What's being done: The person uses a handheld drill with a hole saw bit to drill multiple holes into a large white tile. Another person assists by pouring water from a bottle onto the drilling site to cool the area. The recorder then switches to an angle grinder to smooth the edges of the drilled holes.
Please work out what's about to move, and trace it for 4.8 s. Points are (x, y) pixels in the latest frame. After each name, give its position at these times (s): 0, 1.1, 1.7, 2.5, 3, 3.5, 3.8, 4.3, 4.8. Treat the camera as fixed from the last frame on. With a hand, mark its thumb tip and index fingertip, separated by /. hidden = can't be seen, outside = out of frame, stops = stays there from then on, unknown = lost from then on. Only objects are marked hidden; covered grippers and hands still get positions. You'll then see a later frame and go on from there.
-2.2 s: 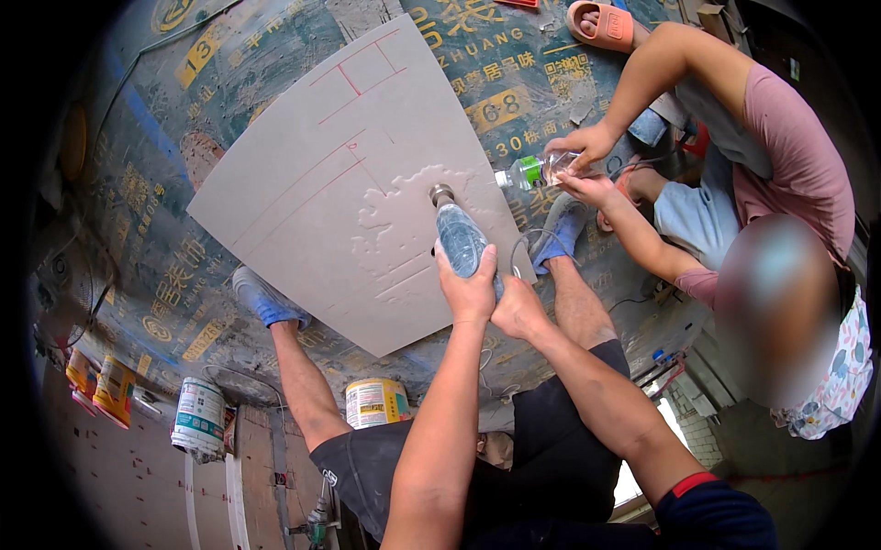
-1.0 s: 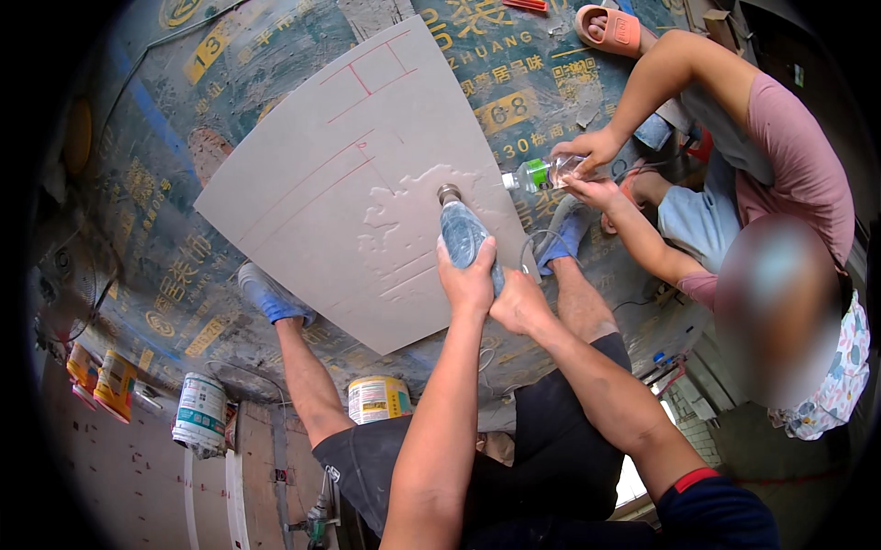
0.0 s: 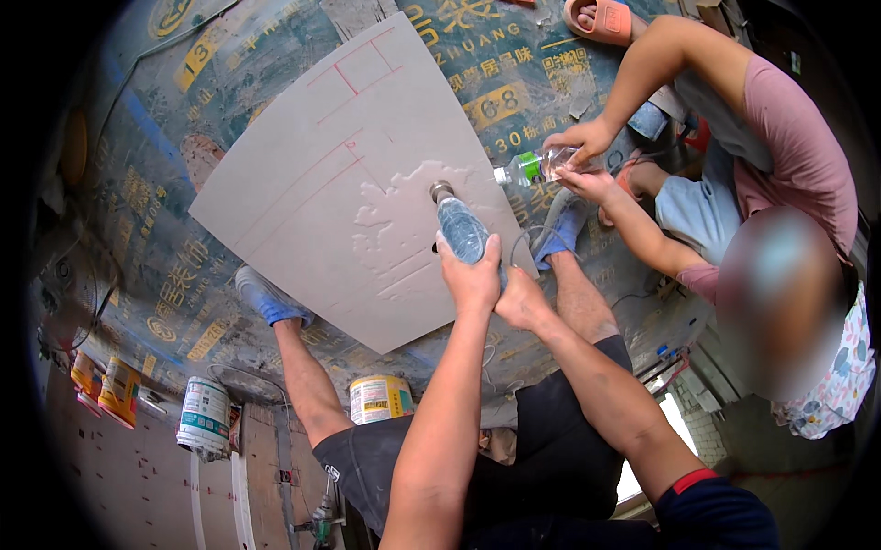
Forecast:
left hand: (494, 238)/(446, 227) (488, 247)/(449, 230) (477, 239)/(453, 230) (487, 231)/(454, 224) (495, 237)/(446, 226) (495, 244)/(447, 229) (494, 248)/(444, 231) (486, 249)/(448, 230) (476, 241)/(454, 231)
right hand: (491, 293)/(493, 278) (482, 300)/(490, 286) (476, 298)/(481, 287) (478, 291)/(482, 288) (480, 294)/(483, 285) (479, 295)/(482, 278) (481, 299)/(484, 278) (478, 301)/(482, 285) (475, 300)/(479, 289)

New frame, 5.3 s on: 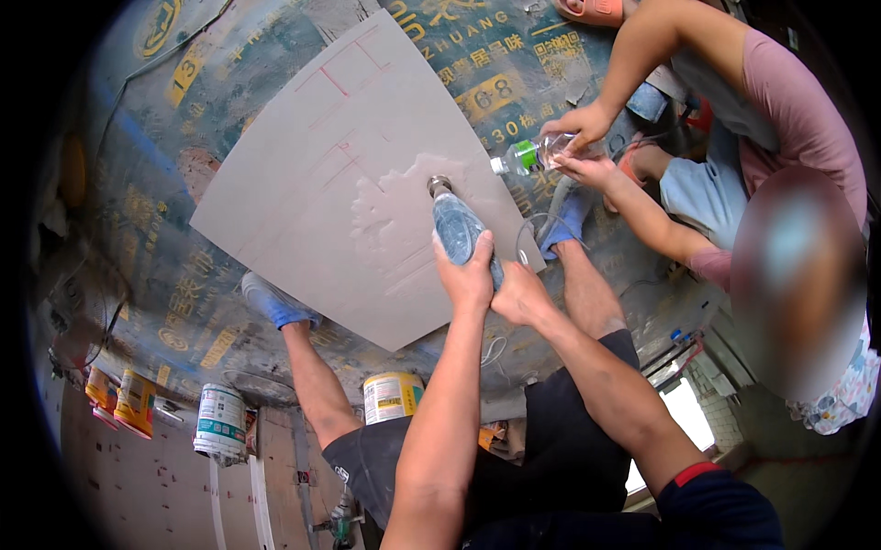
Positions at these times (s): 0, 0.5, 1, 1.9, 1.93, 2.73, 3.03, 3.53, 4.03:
left hand: (486, 232)/(455, 220) (483, 233)/(460, 224) (485, 227)/(458, 220) (494, 234)/(452, 222) (497, 234)/(447, 222) (495, 243)/(449, 226) (498, 248)/(442, 228) (489, 241)/(453, 223) (476, 233)/(458, 225)
right hand: (491, 290)/(495, 280) (485, 291)/(490, 281) (479, 287)/(483, 280) (475, 289)/(479, 278) (475, 288)/(479, 278) (473, 290)/(475, 275) (475, 292)/(476, 276) (472, 290)/(478, 277) (474, 294)/(476, 286)

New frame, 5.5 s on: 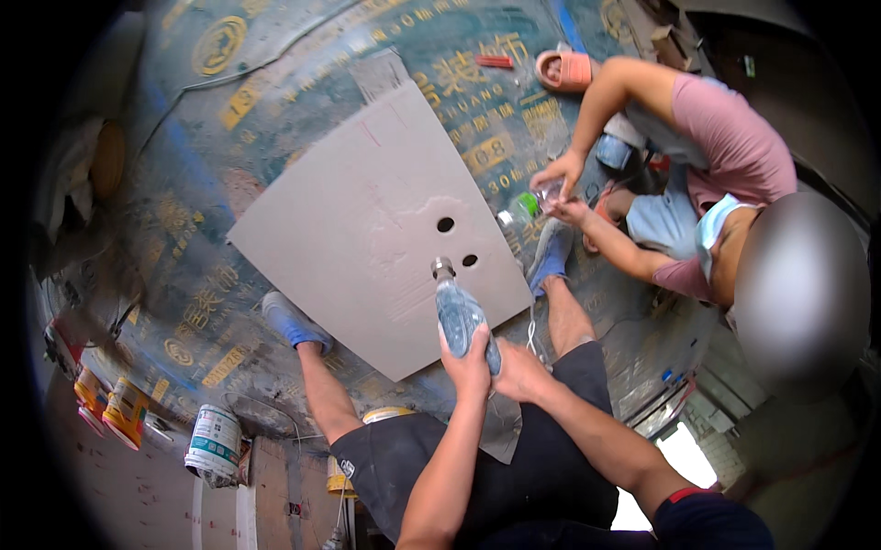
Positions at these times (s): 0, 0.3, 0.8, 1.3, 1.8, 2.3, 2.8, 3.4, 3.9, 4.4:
blue electric drill with hole saw bit: (460, 316) (421, 336) (390, 278) (401, 229) (403, 218) stops
left hand: (482, 327)/(459, 314) (441, 349)/(420, 333) (405, 282)/(398, 281) (424, 226)/(404, 225) (426, 217)/(404, 222) (425, 217)/(405, 225) (425, 215)/(401, 224) (424, 216)/(404, 223) (424, 216)/(403, 224) (425, 212)/(394, 227)
right hand: (484, 373)/(495, 353) (445, 400)/(462, 378) (421, 344)/(433, 320) (430, 292)/(444, 274) (427, 277)/(439, 263) (424, 272)/(437, 257) stops

